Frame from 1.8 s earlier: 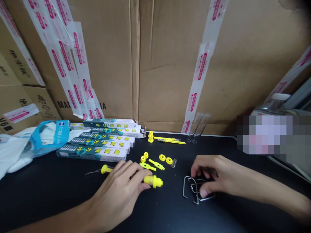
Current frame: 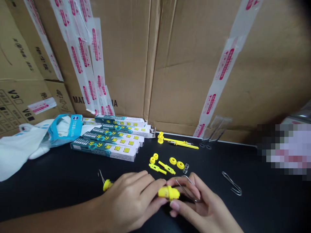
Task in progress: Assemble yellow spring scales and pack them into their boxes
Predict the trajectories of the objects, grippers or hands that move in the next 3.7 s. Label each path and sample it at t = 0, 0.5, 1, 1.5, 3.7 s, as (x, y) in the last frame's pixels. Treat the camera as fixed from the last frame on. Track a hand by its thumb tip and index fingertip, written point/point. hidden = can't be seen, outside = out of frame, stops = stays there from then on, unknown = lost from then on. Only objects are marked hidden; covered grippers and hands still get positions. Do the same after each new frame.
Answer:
left hand: (166, 199)/(168, 186) (171, 207)/(165, 191) (169, 208)/(166, 191) (167, 202)/(168, 187) (170, 204)/(167, 189)
right hand: (173, 195)/(185, 198) (175, 195)/(196, 204) (171, 196)/(196, 205) (171, 202)/(197, 203) (170, 194)/(186, 200)

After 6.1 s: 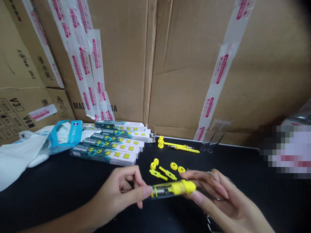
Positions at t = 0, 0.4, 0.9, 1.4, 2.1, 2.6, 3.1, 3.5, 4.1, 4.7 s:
yellow spring scale with clear tube: (158, 192) (157, 196) (158, 198) (158, 200) (158, 200) (157, 200) (155, 190) (149, 185) (146, 188) (147, 188)
U-shaped wire handle: (210, 184) (207, 186) (206, 187) (208, 192) (209, 194) (208, 193) (207, 189) (197, 181) (184, 200) (185, 203)
left hand: (153, 188)/(140, 191) (152, 191)/(137, 196) (151, 194)/(136, 200) (153, 196)/(135, 202) (153, 198)/(139, 200) (154, 199)/(138, 201) (157, 198)/(156, 176) (165, 189)/(169, 186) (165, 196)/(169, 186) (173, 201)/(168, 191)
right hand: (192, 187)/(217, 200) (189, 191)/(215, 202) (187, 198)/(211, 199) (189, 196)/(218, 205) (186, 199)/(217, 208) (187, 199)/(214, 207) (186, 194)/(211, 205) (191, 186)/(198, 196) (185, 195)/(174, 188) (186, 197)/(174, 192)

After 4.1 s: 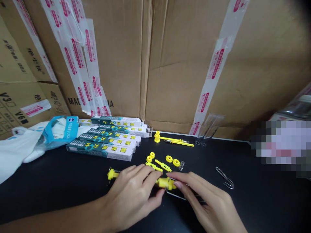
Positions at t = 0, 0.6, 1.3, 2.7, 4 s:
left hand: (159, 186)/(163, 177) (167, 190)/(162, 182) (168, 191)/(158, 189) (173, 193)/(165, 184) (170, 189)/(161, 184)
right hand: (177, 185)/(167, 178) (178, 186)/(168, 182) (185, 194)/(166, 190) (177, 176)/(168, 183) (173, 189)/(167, 178)

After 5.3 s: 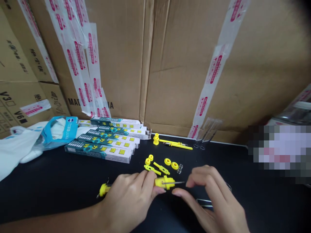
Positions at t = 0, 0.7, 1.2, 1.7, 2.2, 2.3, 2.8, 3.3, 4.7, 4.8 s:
yellow spring scale with clear tube: (138, 186) (140, 192) (142, 203) (144, 197) (142, 192) (142, 193) (144, 195) (139, 184) (141, 183) (143, 182)
U-shaped wire handle: (175, 183) (186, 194) (174, 194) (170, 189) (165, 183) (165, 183) (171, 185) (173, 183) (174, 201) (174, 204)
left hand: (160, 186)/(154, 187) (172, 197)/(165, 182) (175, 206)/(166, 188) (175, 204)/(163, 195) (171, 202)/(161, 198) (172, 202)/(161, 197) (172, 203)/(160, 200) (163, 185)/(155, 183) (157, 185)/(163, 179) (158, 185)/(164, 180)
right hand: (177, 188)/(187, 190) (176, 177)/(179, 203) (179, 194)/(168, 200) (175, 182)/(170, 209) (172, 186)/(157, 168) (171, 184)/(156, 167) (171, 178)/(166, 175) (173, 188)/(166, 168) (168, 198)/(165, 183) (167, 202)/(168, 193)

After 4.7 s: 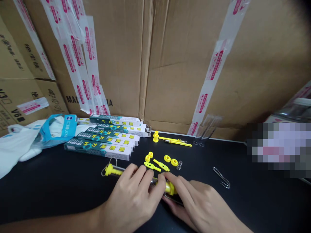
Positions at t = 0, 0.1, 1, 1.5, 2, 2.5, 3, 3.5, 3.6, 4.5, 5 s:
yellow spring scale with clear tube: (141, 179) (144, 178) (146, 187) (147, 189) (155, 186) (159, 171) (165, 167) (171, 165) (174, 164) (180, 165) (175, 172)
U-shaped wire handle: (173, 196) (174, 199) (183, 205) (185, 201) (193, 188) (196, 175) (205, 169) (204, 159) (205, 157) (207, 156) (191, 167)
left hand: (157, 181)/(163, 176) (158, 182)/(164, 176) (168, 198)/(165, 184) (166, 194)/(161, 181) (147, 186)/(138, 186) (139, 177)/(143, 167) (141, 177)/(143, 167) (135, 170)/(144, 158) (136, 170)/(145, 165) (143, 180)/(145, 171) (146, 180)/(144, 178)
right hand: (168, 193)/(165, 179) (167, 198)/(168, 189) (170, 209)/(175, 207) (170, 207)/(173, 195) (181, 189)/(176, 183) (186, 175)/(183, 164) (190, 168)/(185, 158) (203, 150)/(192, 155) (205, 147)/(195, 152) (206, 148)/(202, 140) (187, 169)/(177, 155)

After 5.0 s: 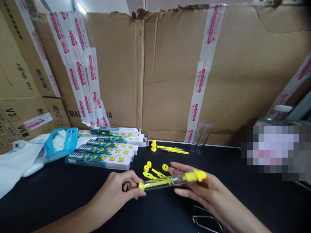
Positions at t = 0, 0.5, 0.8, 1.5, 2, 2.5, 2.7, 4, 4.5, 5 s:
yellow spring scale with clear tube: (172, 181) (173, 191) (194, 164) (202, 159) (200, 161) (200, 163) (200, 163) (210, 159) (213, 155) (213, 157)
U-shaped wire handle: (186, 175) (184, 175) (205, 160) (212, 154) (208, 154) (207, 155) (207, 154) (220, 151) (223, 148) (225, 148)
group of three long teal and white boxes: (103, 154) (103, 154) (103, 154) (103, 153) (100, 161) stops
long teal and white box with open flap: (121, 140) (121, 140) (121, 140) (121, 140) (121, 140) (121, 142) (120, 144) (142, 187) (139, 181) (138, 182)
left hand: (145, 191)/(143, 188) (157, 229)/(149, 216) (145, 188)/(146, 170) (128, 168)/(124, 145) (130, 175)/(121, 153) (119, 141)/(122, 136) (120, 145)/(120, 139) (136, 198)/(135, 180) (134, 194)/(133, 176) (136, 192)/(133, 174)
right hand: (182, 177)/(173, 163) (177, 175)/(167, 168) (201, 155)/(190, 155) (212, 151)/(198, 150) (207, 152)/(196, 152) (204, 153)/(195, 153) (203, 153)/(196, 154) (220, 147)/(205, 148) (224, 145)/(210, 146) (221, 149)/(209, 147)

